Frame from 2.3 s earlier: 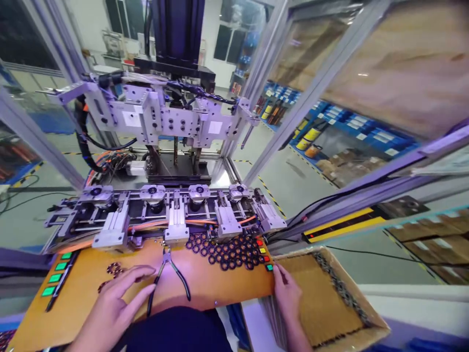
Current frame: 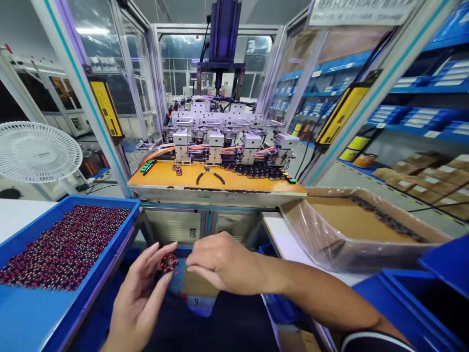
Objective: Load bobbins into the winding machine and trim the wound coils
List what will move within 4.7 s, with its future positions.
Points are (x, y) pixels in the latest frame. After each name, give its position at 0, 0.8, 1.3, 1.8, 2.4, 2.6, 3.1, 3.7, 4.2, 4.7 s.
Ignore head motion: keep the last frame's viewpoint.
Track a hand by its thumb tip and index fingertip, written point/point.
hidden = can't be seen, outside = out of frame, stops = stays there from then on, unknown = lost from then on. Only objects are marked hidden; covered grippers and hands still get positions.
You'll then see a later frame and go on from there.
red wire-wound stator coil: (169, 262) (198, 265) (200, 249) (200, 254) (210, 261) (214, 269) (206, 261) (208, 267) stops
left hand: (167, 270)/(158, 245) (195, 273)/(180, 244) (195, 261)/(188, 247) (196, 269)/(195, 256) (206, 279)/(207, 264) (208, 287)/(212, 263) (203, 275)/(201, 263) (204, 290)/(204, 267) (204, 290)/(203, 276) (201, 290)/(207, 280)
right hand: (186, 272)/(185, 273) (203, 273)/(207, 272) (207, 251)/(211, 262) (205, 255)/(213, 262) (214, 264)/(213, 258) (203, 269)/(205, 266) (207, 263)/(210, 261) (212, 270)/(212, 275) (218, 281)/(220, 287) (210, 285)/(211, 276)

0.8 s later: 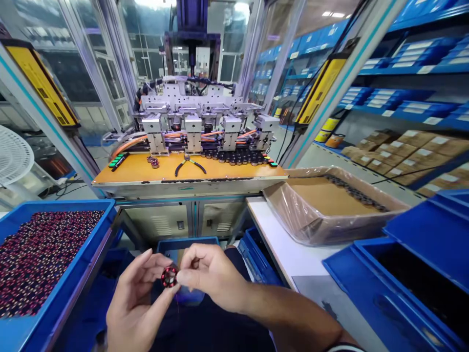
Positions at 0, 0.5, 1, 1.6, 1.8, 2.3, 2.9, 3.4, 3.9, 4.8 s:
red wire-wound stator coil: (169, 277) (175, 253) (176, 258) (187, 266) (192, 274) (182, 267) (184, 274) (181, 275) (182, 277) (184, 263)
left hand: (172, 280)/(150, 251) (173, 265)/(165, 250) (175, 273)/(174, 259) (185, 284)/(187, 267) (188, 293)/(192, 264) (182, 280)/(179, 266) (183, 297)/(183, 271) (181, 301)/(182, 281) (177, 302)/(186, 286) (184, 279)/(183, 270)
right hand: (175, 286)/(185, 277) (184, 254)/(191, 264) (182, 258)/(193, 263) (192, 267)/(192, 259) (181, 275)/(183, 270) (186, 266)/(189, 263) (191, 274)/(190, 280) (197, 287)/(200, 292) (186, 295)/(189, 283) (194, 269)/(194, 274)

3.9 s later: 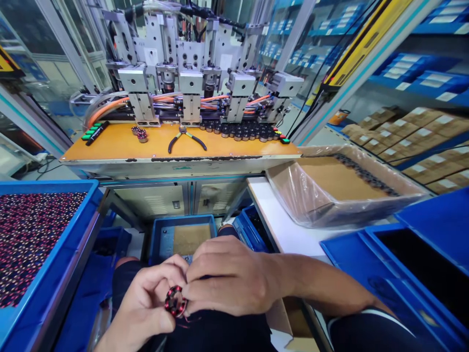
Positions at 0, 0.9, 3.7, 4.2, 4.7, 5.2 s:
red wire-wound stator coil: (176, 301) (181, 276) (158, 283) (161, 268) (166, 267) (175, 260)
left hand: (170, 327)/(183, 295) (180, 283)/(178, 272) (163, 307)/(169, 280) (162, 276)/(153, 270) (162, 277)/(150, 270) (175, 278)/(166, 257)
right hand: (183, 317)/(186, 297) (193, 279)/(193, 282) (170, 286)/(171, 297) (170, 274)/(179, 279) (165, 290)/(163, 272) (184, 267)/(183, 255)

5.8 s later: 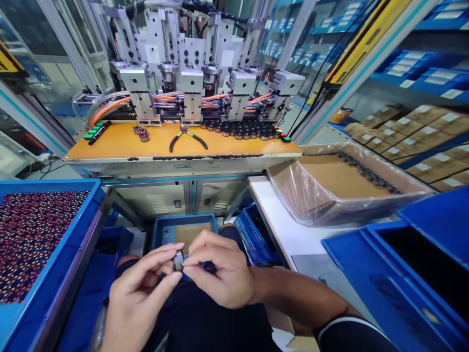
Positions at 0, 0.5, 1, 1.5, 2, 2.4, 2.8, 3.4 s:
cutting pliers with black and green handles: (186, 137) (186, 137) (186, 137) (179, 140) (197, 247) (188, 280) (186, 280) (195, 271)
red wire-wound stator coil: (179, 261) (170, 260) (157, 269) (131, 258) (141, 254) (149, 255) (150, 257) (146, 267)
left hand: (176, 269)/(176, 253) (168, 271)/(173, 263) (152, 284)/(162, 280) (130, 274)/(130, 267) (138, 266)/(137, 260) (146, 267)/(146, 262) (145, 269)/(146, 263) (144, 278)/(132, 279)
right hand: (184, 267)/(182, 270) (217, 270)/(207, 263) (170, 227)/(179, 230) (172, 157)/(177, 139) (206, 267)/(187, 239) (202, 319)/(174, 269) (201, 319)/(171, 279) (204, 304)/(183, 273)

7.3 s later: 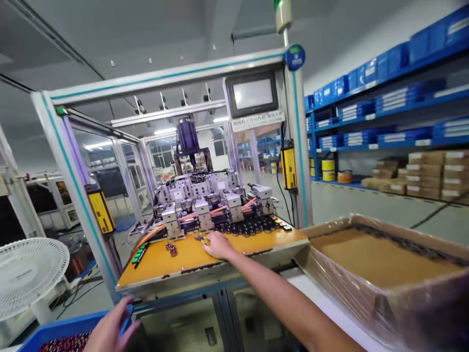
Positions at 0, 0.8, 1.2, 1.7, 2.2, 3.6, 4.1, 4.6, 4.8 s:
red wire-wound stator coil: (174, 252) (157, 285) outside outside outside outside outside outside outside
left hand: (148, 304)/(148, 289) (162, 282)/(151, 274) outside outside outside outside outside outside outside
right hand: (203, 244)/(206, 239) (203, 235)/(204, 232) outside outside outside outside outside outside outside

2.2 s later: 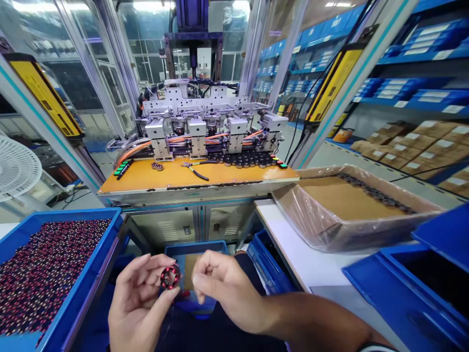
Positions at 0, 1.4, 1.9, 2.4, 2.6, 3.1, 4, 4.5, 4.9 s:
red wire-wound stator coil: (170, 278) (195, 295) (207, 312) (198, 303) (197, 303) (190, 300) (188, 310) (188, 301) (196, 298)
left hand: (176, 281)/(150, 257) (193, 303)/(189, 284) (207, 321)/(206, 301) (195, 314)/(194, 288) (196, 318)/(194, 292) (186, 315)/(187, 291) (184, 325)/(194, 297) (187, 314)/(194, 288) (197, 315)/(196, 281)
right hand: (193, 274)/(199, 279) (203, 282)/(209, 285) (191, 305)/(196, 300) (200, 281)/(205, 287) (204, 290)/(203, 297) (200, 293)/(201, 300) (197, 317)/(195, 300) (197, 301)/(197, 299) (205, 292)/(204, 296)

